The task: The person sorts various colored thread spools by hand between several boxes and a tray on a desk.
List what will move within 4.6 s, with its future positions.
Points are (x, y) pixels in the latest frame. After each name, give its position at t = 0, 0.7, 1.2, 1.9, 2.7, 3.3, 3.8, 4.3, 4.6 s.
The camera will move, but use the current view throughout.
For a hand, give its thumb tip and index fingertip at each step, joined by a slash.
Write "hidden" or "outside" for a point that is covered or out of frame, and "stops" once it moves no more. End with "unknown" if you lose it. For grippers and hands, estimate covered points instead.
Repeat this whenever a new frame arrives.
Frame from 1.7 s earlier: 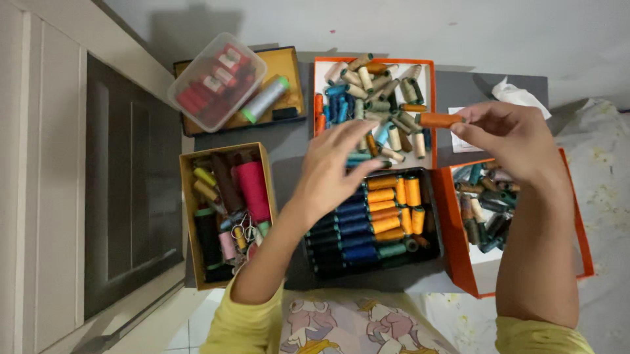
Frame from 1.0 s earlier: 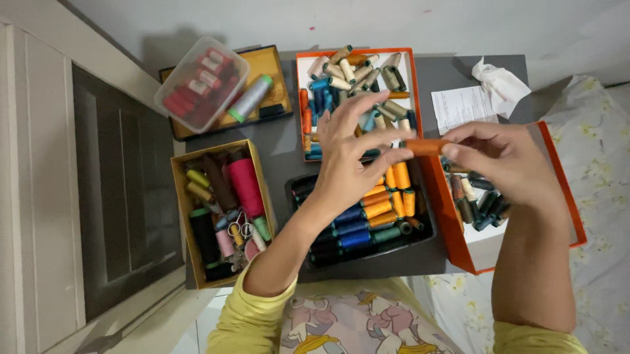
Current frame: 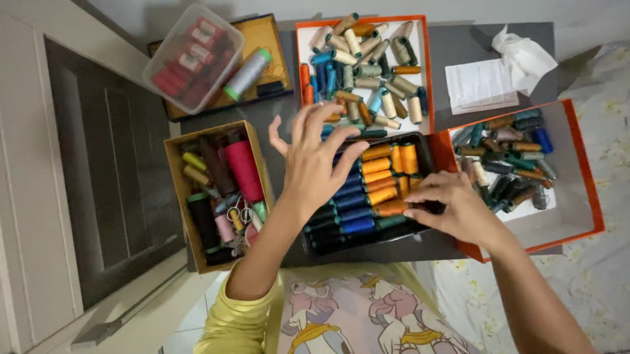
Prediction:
burnt orange thread spool: (392, 207) (385, 219) stops
amber thread spool: (407, 70) (407, 70) (406, 78) (486, 111) (440, 187) (429, 200) (388, 224) (388, 229) (388, 229)
left hand: (364, 147)/(354, 138) (332, 151)/(327, 142) (327, 144)/(323, 133) (439, 142)/(439, 114) (414, 153)/(412, 158) (380, 161)/(393, 158) (303, 138)/(300, 119) (300, 88)/(302, 88) (314, 99)/(301, 97)
right hand: (410, 217)/(409, 201) (411, 186)/(415, 174) (414, 83)/(420, 75) (511, 122)/(505, 103) (454, 172)/(443, 152) (450, 200)/(439, 179) (406, 223)/(404, 217) (401, 200)/(398, 188) (415, 182)/(413, 170)

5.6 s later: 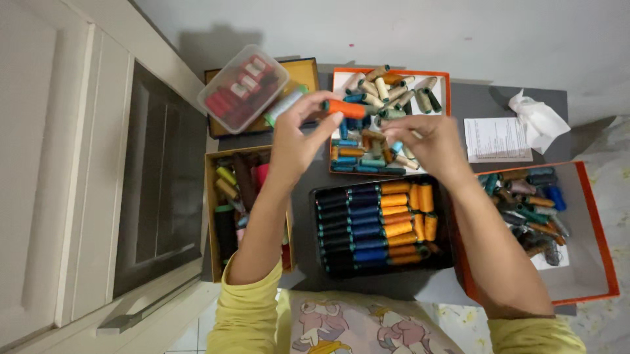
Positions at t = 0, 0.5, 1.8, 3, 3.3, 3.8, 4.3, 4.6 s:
bright orange thread spool: (345, 109) (407, 146) (394, 189) stops
bright orange thread spool: (337, 109) (337, 109) (339, 110) (423, 188) (402, 203) (393, 198) stops
golden tan thread spool: (335, 153) hidden hidden hidden hidden hidden hidden (330, 137)
left hand: (339, 119)/(336, 99) (398, 156)/(399, 133) (336, 126)/(337, 107) (334, 141)/(331, 93) (332, 156)/(332, 115) (334, 169)/(336, 142) (330, 155)/(332, 146) (317, 146)/(315, 139)
right hand: (386, 133)/(385, 125) (415, 159)/(412, 134) (431, 196)/(434, 179) (438, 193)/(438, 179) (413, 208)/(416, 196) (395, 146)/(393, 134) (408, 124)/(429, 117) (359, 145)/(358, 142)

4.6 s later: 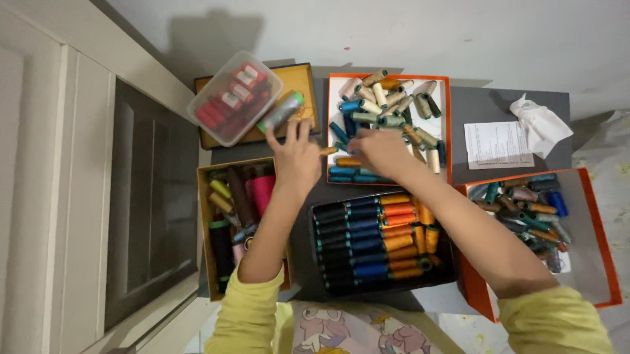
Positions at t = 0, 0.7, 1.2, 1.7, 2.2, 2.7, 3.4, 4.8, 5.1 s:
golden tan thread spool: (328, 150) (305, 109) (367, 97) (365, 161) (371, 156) (367, 160) (424, 199) (426, 219) (460, 209)
amber thread spool: (348, 161) (364, 152) (389, 171) (398, 172) (407, 172) (418, 173) (428, 164) (421, 202) (414, 203)
left hand: (314, 159)/(312, 153) (288, 129)/(273, 114) (349, 124)/(334, 110) (355, 175)/(347, 163) (359, 187)/(351, 172) (350, 179)/(339, 171) (404, 209)/(394, 197) (414, 216)/(414, 203) (415, 188)/(419, 172)
right hand: (357, 157)/(357, 154) (365, 149)/(364, 139) (369, 158)/(363, 151) (403, 165)/(405, 163) (389, 192)/(395, 188) (426, 188)/(425, 171) (448, 188)/(443, 169) (435, 230)/(438, 211) (467, 224)/(476, 208)

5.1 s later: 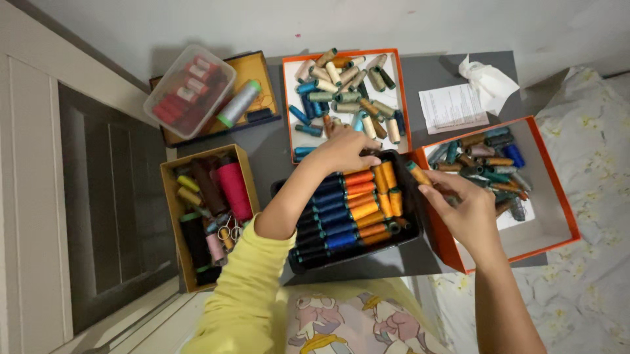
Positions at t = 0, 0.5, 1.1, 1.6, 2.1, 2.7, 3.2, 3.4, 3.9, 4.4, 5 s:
golden tan thread spool: (418, 175) (416, 165) (387, 175) stops
copper brown thread spool: (328, 124) (328, 124) (328, 124) (328, 124) (328, 124) (317, 119) (304, 117) (309, 126) (262, 114) (269, 124) (353, 205)
golden brown thread spool: (347, 138) (347, 138) (347, 138) (347, 138) (347, 138) (347, 138) (347, 138) (347, 138) (347, 138) (379, 131) (433, 118)
left hand: (378, 163)/(380, 148) (379, 197)/(371, 200) (396, 288)/(406, 259) (307, 175)/(302, 172) (302, 130)/(310, 120) (323, 130)/(317, 124) (311, 123)/(305, 115) (303, 119)/(308, 117) (258, 121)/(251, 111) (262, 129)/(255, 118) (347, 216)/(334, 209)
right hand: (424, 187)/(431, 170) (421, 179)/(430, 160) (389, 184)/(402, 170) (449, 132)/(447, 124) (345, 116)/(336, 111) (326, 115)/(322, 113) (318, 131)/(304, 100) (316, 124)/(314, 121) (397, 81)/(384, 52) (356, 141)/(347, 143) (434, 123)/(432, 99)

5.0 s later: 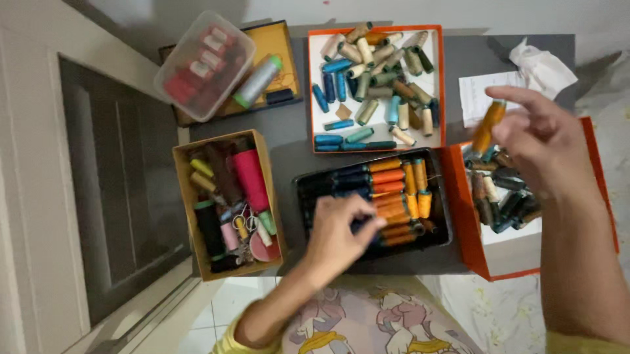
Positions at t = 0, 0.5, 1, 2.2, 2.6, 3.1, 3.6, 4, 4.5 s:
golden brown thread spool: (488, 126) (434, 222) hidden (414, 215) stops
tan thread spool with green core: (404, 90) (404, 90) (404, 90) (404, 90) (404, 90) (404, 90) (432, 89) (476, 78) (496, 35)
left hand: (383, 222)/(369, 214) (402, 247)/(394, 242) (378, 224)/(380, 220) (380, 138)/(379, 124) (371, 117)/(376, 103) (388, 109)/(408, 83) (371, 97)/(370, 103) (327, 93)/(350, 46) (456, 103)/(456, 118)
right hand: (492, 133)/(492, 105) (438, 226)/(432, 200) (417, 231)/(406, 220) (406, 104)/(407, 95) (420, 110)/(420, 101) (412, 115)/(415, 100) (447, 94)/(443, 84) (498, 74)/(490, 69) (524, 50)/(521, 35)

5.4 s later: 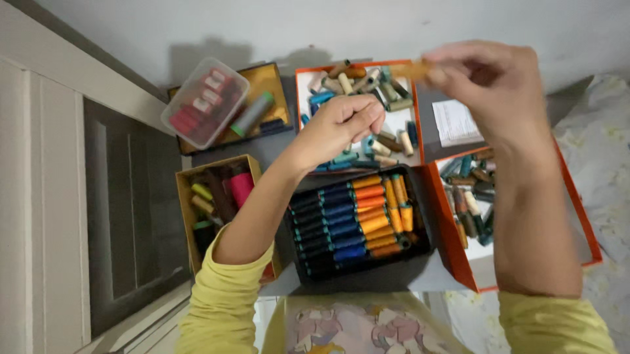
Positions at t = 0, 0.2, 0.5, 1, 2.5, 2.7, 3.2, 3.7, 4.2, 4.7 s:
tan thread spool with green core: (407, 71) (415, 80) (404, 98) (402, 111) (504, 26) (581, 2) (483, 47) (428, 81) (407, 214) (400, 213)
left hand: (379, 111)/(372, 135) (372, 102)/(364, 128) (373, 118)/(368, 138) (365, 116)/(360, 140) (312, 115)/(318, 140) (314, 113)/(319, 128) (434, 100)/(408, 32) (400, 102)/(387, 128) (356, 161)/(366, 132) (349, 176)/(347, 144)
right hand: (434, 77)/(431, 59) (434, 78)/(432, 66) (431, 98)/(419, 87) (419, 104)/(424, 105) (508, 44)/(507, 44) (560, 40)/(560, 35) (515, 50)/(508, 36) (446, 83)/(448, 68) (427, 191)/(412, 186) (398, 210)/(397, 204)

